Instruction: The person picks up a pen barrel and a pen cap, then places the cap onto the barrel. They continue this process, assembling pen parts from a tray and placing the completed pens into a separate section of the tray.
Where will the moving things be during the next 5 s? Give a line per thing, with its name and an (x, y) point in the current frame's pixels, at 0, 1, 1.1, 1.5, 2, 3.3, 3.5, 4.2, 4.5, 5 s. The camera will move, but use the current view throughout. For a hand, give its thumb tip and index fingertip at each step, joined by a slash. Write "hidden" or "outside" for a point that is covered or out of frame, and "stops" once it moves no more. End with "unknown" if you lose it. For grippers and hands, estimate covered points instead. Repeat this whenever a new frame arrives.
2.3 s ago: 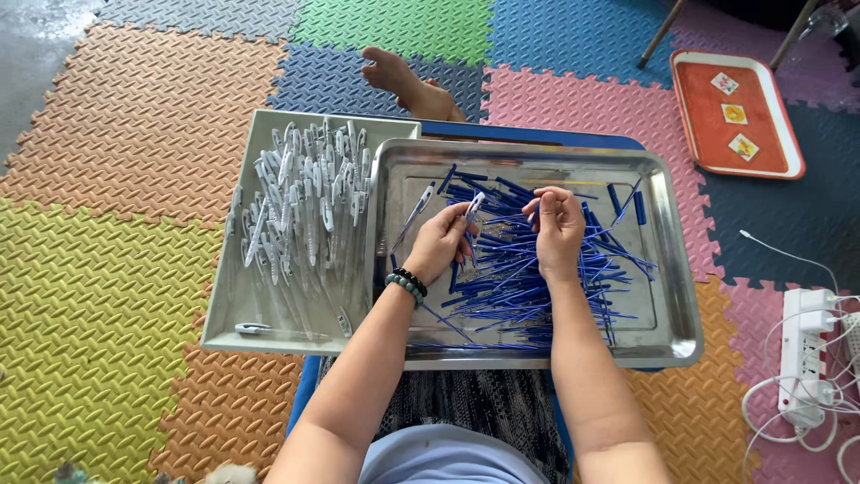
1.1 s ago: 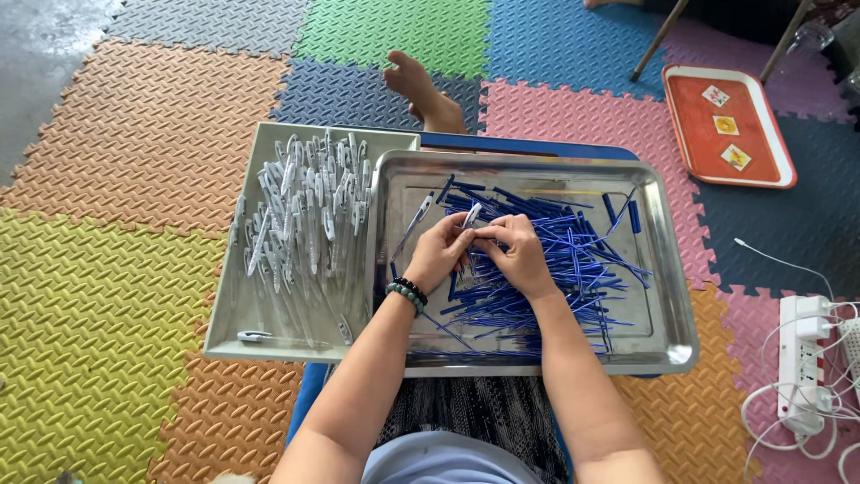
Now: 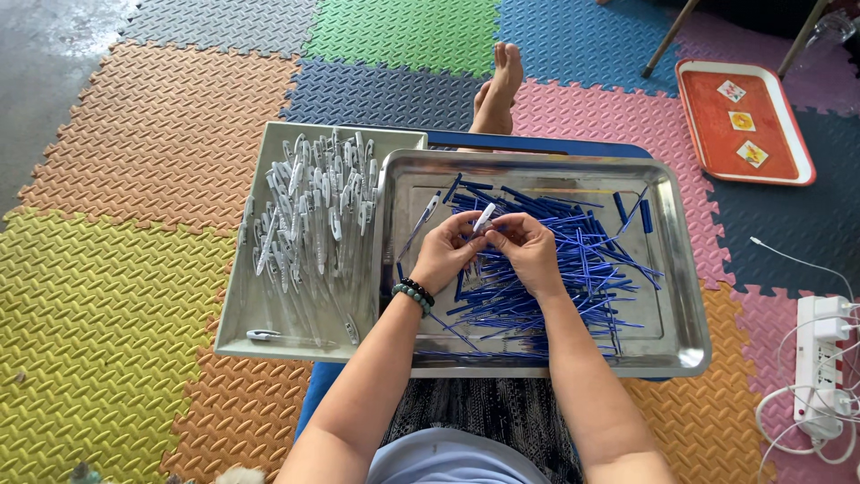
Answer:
clear pen barrel with white clip: (480, 223) (491, 235) (491, 236) (493, 236) (492, 235) (499, 227) stops
blue pen cap piece: (494, 226) (527, 214) (528, 213) (526, 214) (520, 216) (526, 213) (526, 209) (522, 212) stops
left hand: (487, 241)/(480, 213) (485, 238)/(492, 230) stops
right hand: (484, 232)/(492, 219) (534, 205)/(541, 199) (530, 205)/(538, 199) (522, 209)/(536, 202) (517, 210)/(531, 203) (530, 206)/(531, 205) (534, 205)/(530, 203) (524, 208)/(521, 205) stops

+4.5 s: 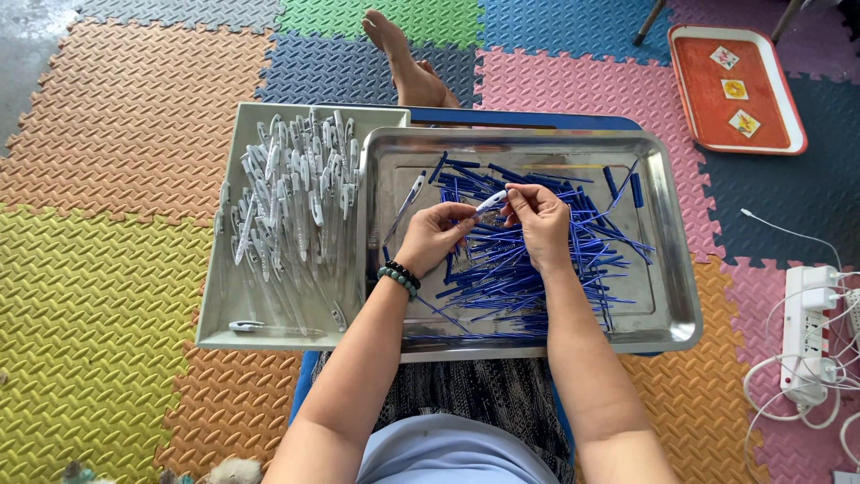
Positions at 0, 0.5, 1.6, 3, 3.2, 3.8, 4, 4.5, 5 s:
clear pen barrel with white clip: (484, 208) (483, 207) (482, 209) (408, 199) stops
clear pen barrel with white clip: hidden hidden hidden hidden hidden (423, 163) (462, 193) (455, 199) (462, 205)
left hand: (475, 222)/(477, 208) (474, 222)/(476, 210) (476, 223)/(477, 211) (345, 190)/(328, 173) (347, 188)/(337, 175) (427, 175)/(427, 160) (462, 203)/(472, 184) (452, 210)/(459, 196) (455, 214)/(462, 200)
right hand: (510, 189)/(506, 186) (510, 190)/(506, 188) (512, 187)/(509, 188) (475, 208)/(478, 204) (473, 211)/(477, 209) (487, 197)/(481, 188) (492, 190)/(488, 183) (488, 203)/(488, 202) (505, 188)/(503, 193)

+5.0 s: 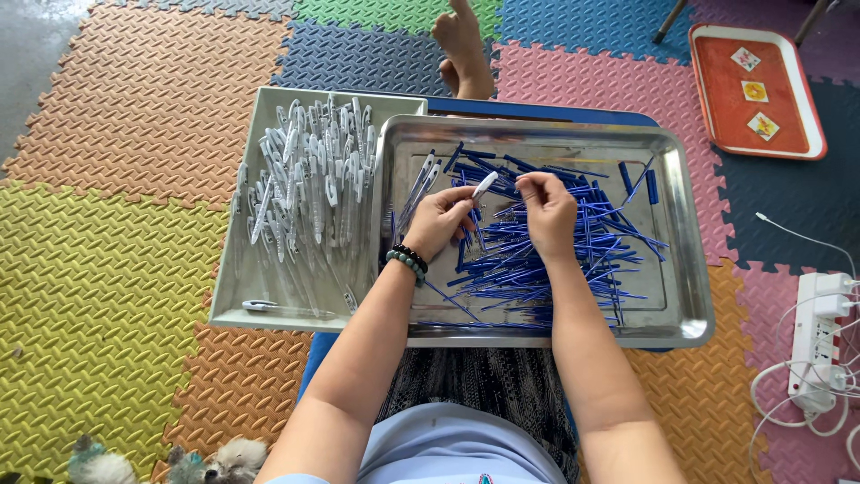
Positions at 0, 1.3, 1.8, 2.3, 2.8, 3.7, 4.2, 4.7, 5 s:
clear pen barrel with white clip: (476, 195) (459, 186) (466, 190) (464, 189) (471, 196) (486, 211) (483, 199) (456, 174) (450, 175)
thin blue ink refill: hidden hidden hidden hidden (532, 179) (535, 179) (507, 179) hidden hidden
left hand: (469, 204)/(476, 191) (453, 193)/(465, 181) (458, 198)/(471, 188) (458, 196)/(469, 186) (464, 202)/(474, 191) (477, 216)/(487, 203) (476, 206)/(486, 191) (455, 174)/(460, 161) (449, 175)/(454, 164)
right hand: (520, 180)/(518, 184) (475, 214)/(482, 200) (489, 204)/(491, 201) (470, 221)/(482, 219) (542, 177)/(536, 173) (547, 168)/(564, 151) (507, 175)/(506, 174) (477, 219)/(479, 210) (485, 203)/(487, 199)

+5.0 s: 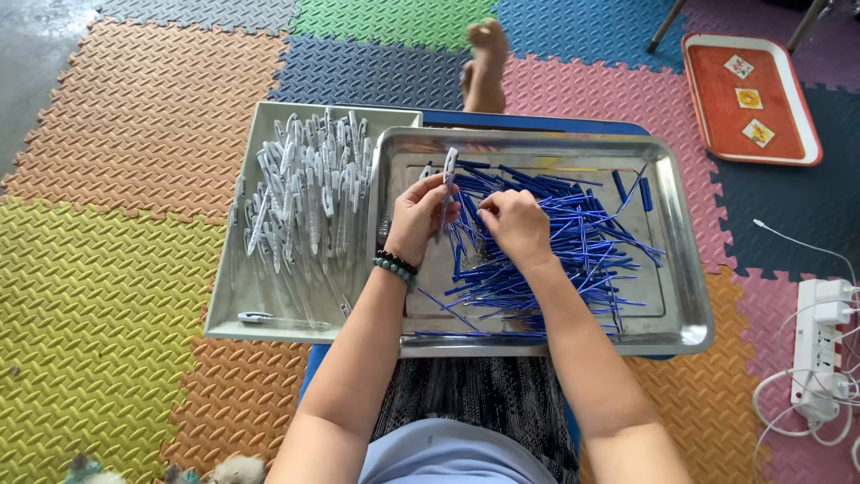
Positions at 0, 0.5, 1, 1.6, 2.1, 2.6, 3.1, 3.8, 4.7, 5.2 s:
clear pen barrel with white clip: (446, 187) (460, 191) (483, 211) (485, 212) (485, 212) (487, 212) (487, 210) (486, 210) (421, 184) (390, 207)
blue pen cap piece: hidden (479, 208) (525, 177) (522, 180) (519, 180) (521, 180) (515, 186) (512, 188) hidden hidden
left hand: (445, 187)/(450, 176) (460, 195)/(463, 181) (478, 220)/(486, 206) (481, 222)/(488, 206) (482, 222)/(489, 205) (481, 223)/(487, 206) (481, 220)/(487, 205) (480, 220)/(487, 205) (419, 189)/(420, 178) (357, 184)/(358, 173)
right hand: (481, 214)/(484, 210) (481, 220)/(488, 214) (524, 183)/(539, 156) (516, 185)/(532, 162) (511, 188)/(527, 162) (513, 187)/(529, 163) (520, 182)/(522, 172) (515, 184)/(509, 183) (491, 201)/(497, 196) (477, 228)/(480, 225)

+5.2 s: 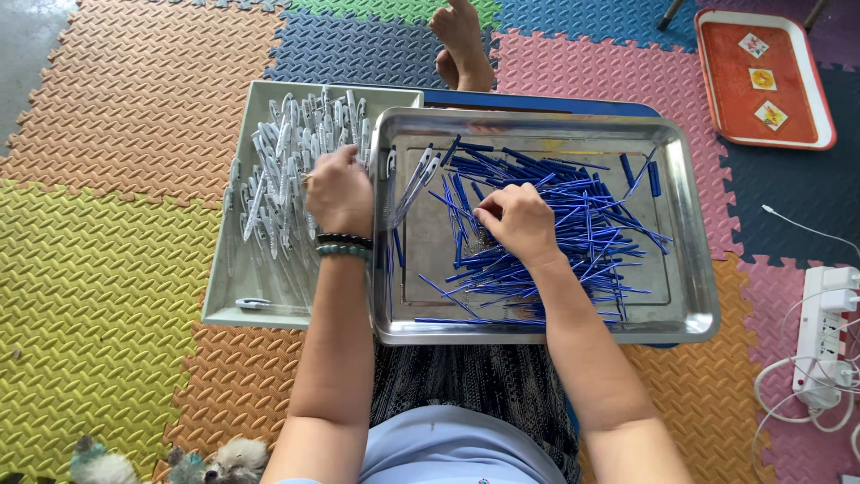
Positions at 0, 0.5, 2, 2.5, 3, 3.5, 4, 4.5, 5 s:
clear pen barrel with white clip: hidden hidden (473, 211) (462, 201) (451, 190) (466, 203) (478, 212) (477, 208) (441, 182)
thin blue ink refill: hidden hidden hidden hidden (463, 211) (535, 155) (529, 158) (507, 169) hidden
left hand: (357, 168)/(358, 156) (359, 179)/(346, 177) (479, 213)/(483, 193) (466, 198)/(469, 179) (454, 186)/(456, 169) (471, 205)/(473, 187) (483, 219)/(486, 199) (479, 216)/(483, 196) (442, 181)/(443, 162)
right hand: (479, 214)/(483, 210) (476, 211)/(480, 210) (492, 181)/(493, 181) (498, 208)/(504, 208) (467, 223)/(467, 214) (522, 170)/(558, 137) (512, 175)/(563, 131) (500, 183)/(520, 154) (485, 195)/(486, 192)

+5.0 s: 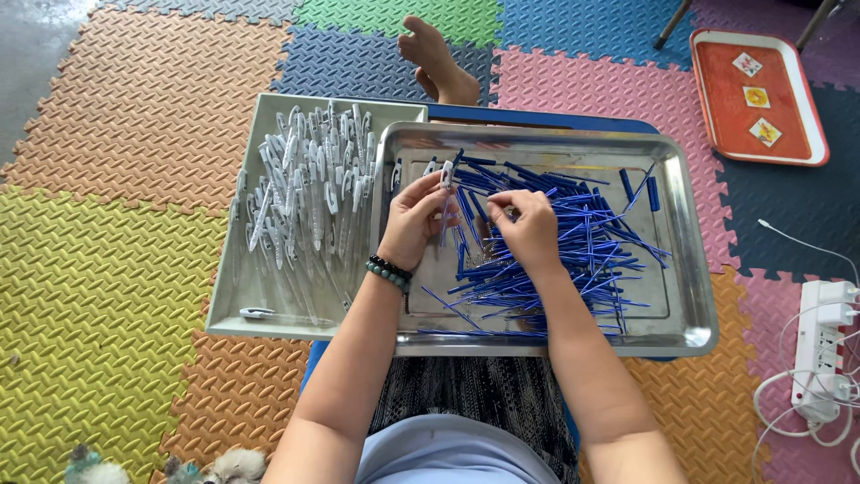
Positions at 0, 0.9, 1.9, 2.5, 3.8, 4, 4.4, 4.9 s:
clear pen barrel with white clip: (445, 192) (448, 200) (478, 226) stops
blue pen cap piece: hidden (477, 205) (509, 201) (508, 198) (507, 202) (507, 202) (505, 202) (500, 201)
left hand: (446, 191)/(447, 173) (460, 198)/(453, 181) (488, 235)/(486, 212) (489, 235)/(486, 209) (489, 235)/(487, 210) (488, 235)/(487, 210) (486, 234)/(485, 210) (484, 231)/(492, 203)
right hand: (487, 206)/(489, 203) (480, 213)/(489, 189) (524, 181)/(531, 185) (509, 187)/(519, 183) (515, 185)/(524, 193) (517, 186)/(524, 194) (518, 186)/(521, 189) (505, 190)/(502, 195)

